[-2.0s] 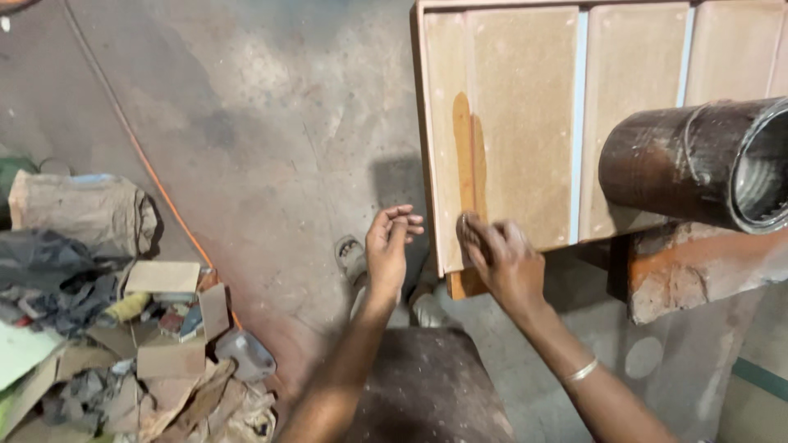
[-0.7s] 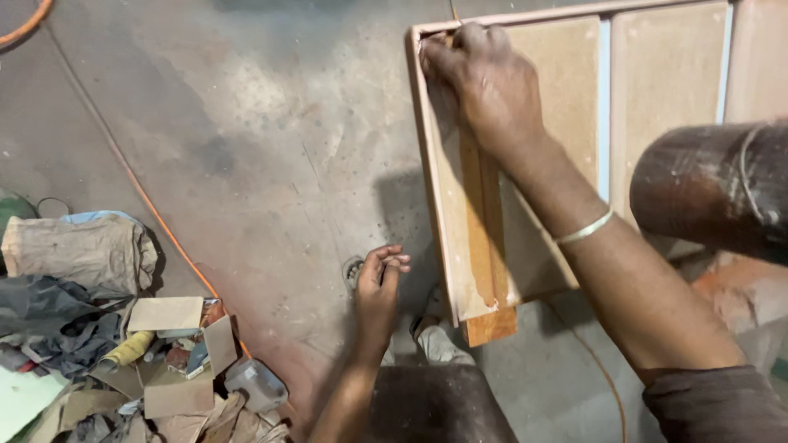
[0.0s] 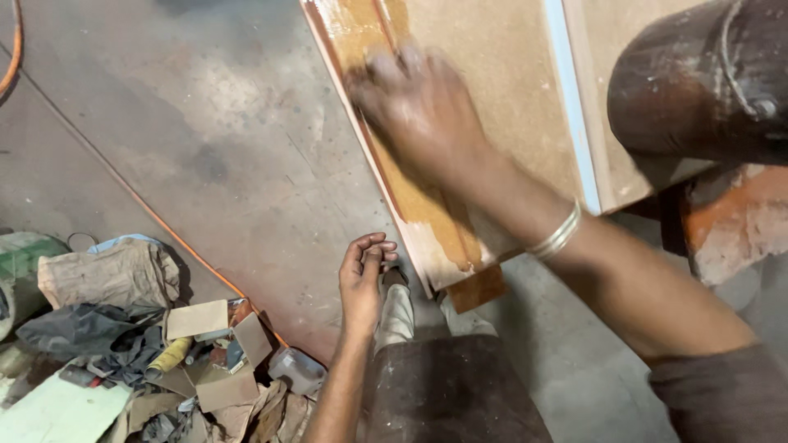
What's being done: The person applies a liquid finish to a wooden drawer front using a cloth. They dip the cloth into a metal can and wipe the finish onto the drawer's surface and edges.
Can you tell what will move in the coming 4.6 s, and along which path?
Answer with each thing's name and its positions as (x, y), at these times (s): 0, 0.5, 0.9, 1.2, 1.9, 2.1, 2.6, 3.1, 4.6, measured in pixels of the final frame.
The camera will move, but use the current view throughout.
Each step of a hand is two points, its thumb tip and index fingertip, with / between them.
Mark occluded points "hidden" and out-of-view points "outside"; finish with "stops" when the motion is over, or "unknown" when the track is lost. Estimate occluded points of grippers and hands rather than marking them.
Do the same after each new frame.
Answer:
brown finish-soaked cloth: (357, 86) (375, 156) (410, 250) (378, 186) (284, 157) (264, 151) (324, 200) outside hidden
left hand: (375, 247)/(383, 238) (376, 253)/(384, 244) (372, 257)/(380, 247) (369, 258)/(377, 247) (350, 272)/(359, 265) (309, 278)/(318, 274) (284, 198)/(299, 193) (279, 178)/(294, 172) (297, 32)/(312, 30)
right hand: (389, 110)/(359, 87) (406, 181)/(390, 163) (432, 272)/(403, 247) (411, 215)/(383, 189) (302, 160)/(276, 137) (295, 176)/(268, 148) (347, 225)/(322, 191) outside (475, 5)/outside

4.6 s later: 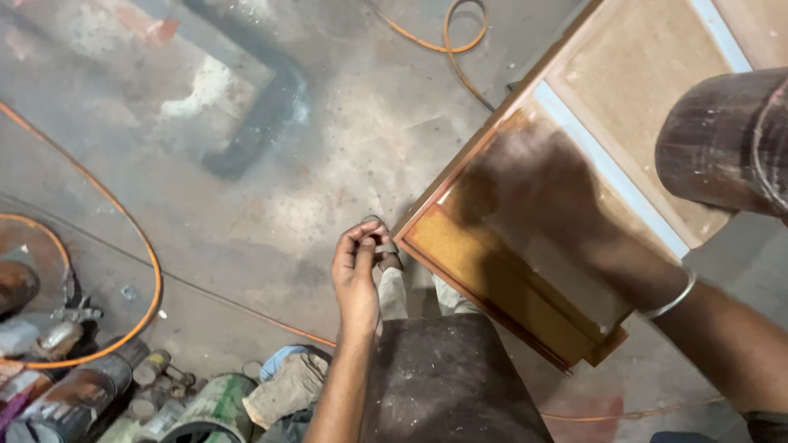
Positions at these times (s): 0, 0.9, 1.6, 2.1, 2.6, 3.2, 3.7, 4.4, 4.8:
brown finish-soaked cloth: hidden (399, 210) (559, 212) (509, 172) (503, 149) (570, 255) (562, 266) (718, 230) outside
left hand: (366, 237)/(374, 225) (333, 239)/(340, 226) (386, 247)/(396, 234) (454, 233)/(452, 202) (474, 228)/(454, 187) (463, 226)/(448, 180) (480, 263)/(476, 217) (519, 281)/(524, 231) (540, 278)/(536, 230)
right hand: (496, 146)/(485, 134) (429, 220)/(417, 198) (555, 238)/(556, 206) (508, 186)/(499, 159) (501, 158)/(499, 133) (570, 277)/(572, 247) (566, 284)/(557, 255) (754, 232)/(737, 196) outside

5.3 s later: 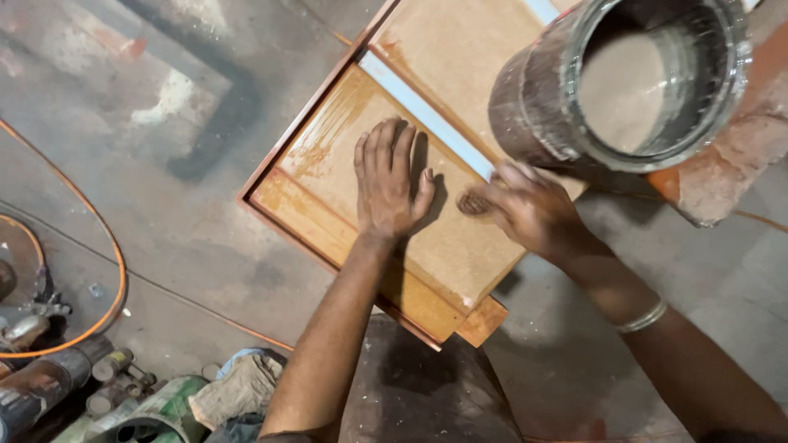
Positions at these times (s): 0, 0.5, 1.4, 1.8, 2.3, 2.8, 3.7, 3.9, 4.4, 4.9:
brown finish-soaked cloth: (475, 201) (493, 178) (389, 118) (528, 236) (366, 169) (388, 207) (496, 257) (540, 170) (441, 315) (498, 342)
left hand: (428, 172)/(407, 127) (386, 218)/(363, 186) (438, 212)/(400, 185) (433, 223)/(396, 195) (409, 234)/(371, 222) (394, 260)/(361, 246) (400, 269)/(375, 254) (399, 293)/(372, 282) (354, 332)/(339, 319) (296, 318)/(304, 309)
right hand: (492, 215)/(476, 196) (494, 189)/(478, 173) (404, 129)/(395, 120) (533, 251)/(502, 250) (398, 173)/(370, 180) (411, 214)/(393, 210) (530, 252)/(502, 238) (556, 208)/(534, 186) (473, 338)/(443, 323) (514, 343)/(506, 321)

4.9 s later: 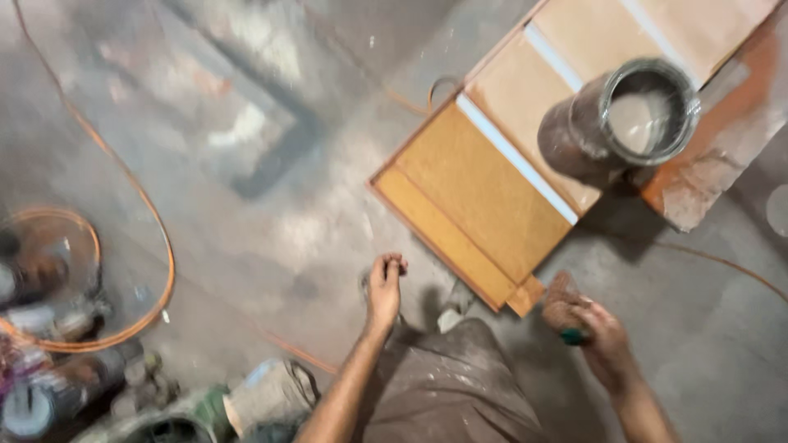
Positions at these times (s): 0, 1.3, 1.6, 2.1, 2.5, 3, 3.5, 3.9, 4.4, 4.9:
brown finish-soaked cloth: (563, 308) (644, 170) (638, 139) (630, 86) (603, 126) (555, 106) (575, 89) (562, 94) (592, 77) (636, 24)
dark metal can: (619, 123) (619, 123) (619, 123) (632, 82) (675, 42) (706, 23) (692, 23) outside stops
left hand: (396, 259)/(401, 256) (502, 115)/(508, 119) (577, 91)/(586, 84) (616, 75)/(639, 64) (629, 41)/(657, 32) (675, 7)/outside (690, 1)/outside (597, 2)/(585, 13) (540, 60)/(532, 72) (589, 49)/(585, 35)
right hand: (579, 307)/(570, 292) (672, 160)/(654, 164) (656, 127)/(651, 129) (627, 87)/(621, 93) (610, 133)/(614, 129) (553, 103)/(552, 109) (572, 87)/(572, 94) (564, 88)/(566, 99) (588, 71)/(594, 82) (639, 36)/(634, 22)

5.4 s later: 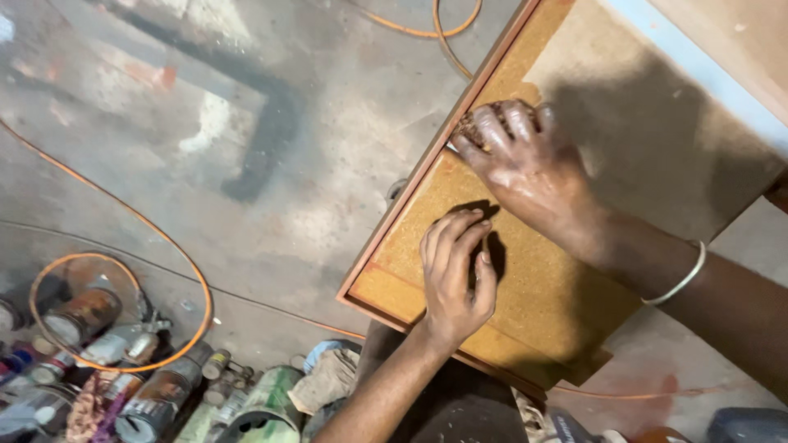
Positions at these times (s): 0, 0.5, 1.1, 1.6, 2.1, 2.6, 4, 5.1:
brown finish-soaked cloth: (474, 127) (496, 89) (447, 103) outside outside (765, 74) outside outside
left hand: (483, 253)/(483, 227) (477, 243)/(479, 216) (480, 231)/(483, 207) (592, 99)/(595, 54) (606, 75)/(594, 26) (614, 99)/(593, 52) outside outside
right hand: (494, 149)/(466, 131) (519, 103)/(490, 87) (485, 118)/(456, 86) outside outside (745, 71)/(748, 48) outside unknown

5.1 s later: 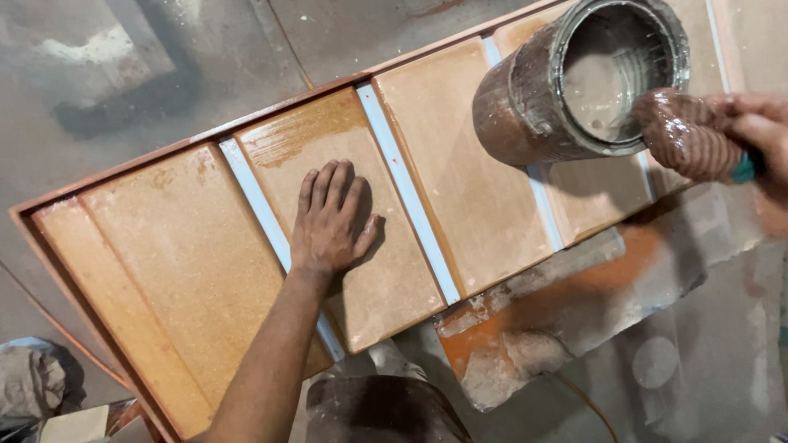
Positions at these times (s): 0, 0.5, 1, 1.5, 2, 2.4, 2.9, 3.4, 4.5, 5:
brown finish-soaked cloth: (687, 138) (426, 264) (418, 290) (333, 174) (271, 144) (356, 332) (283, 243) (425, 297) (144, 178) (157, 151)
left hand: (375, 218)/(357, 177) (344, 212)/(326, 186) (298, 243)/(277, 218) (297, 248)/(276, 222) (289, 253)/(269, 221) (273, 267)/(248, 231) (254, 266)/(235, 230) (278, 265)/(256, 233) (279, 300)/(265, 272) (255, 307)/(239, 278)
right hand: (726, 130)/(701, 115) (432, 275)/(420, 252) (419, 299)/(387, 295) (352, 191)/(340, 187) (299, 160)/(275, 155) (364, 327)/(328, 335) (312, 253)/(280, 259) (433, 319)/(405, 315) (161, 189)/(141, 182) (181, 168)/(154, 156)

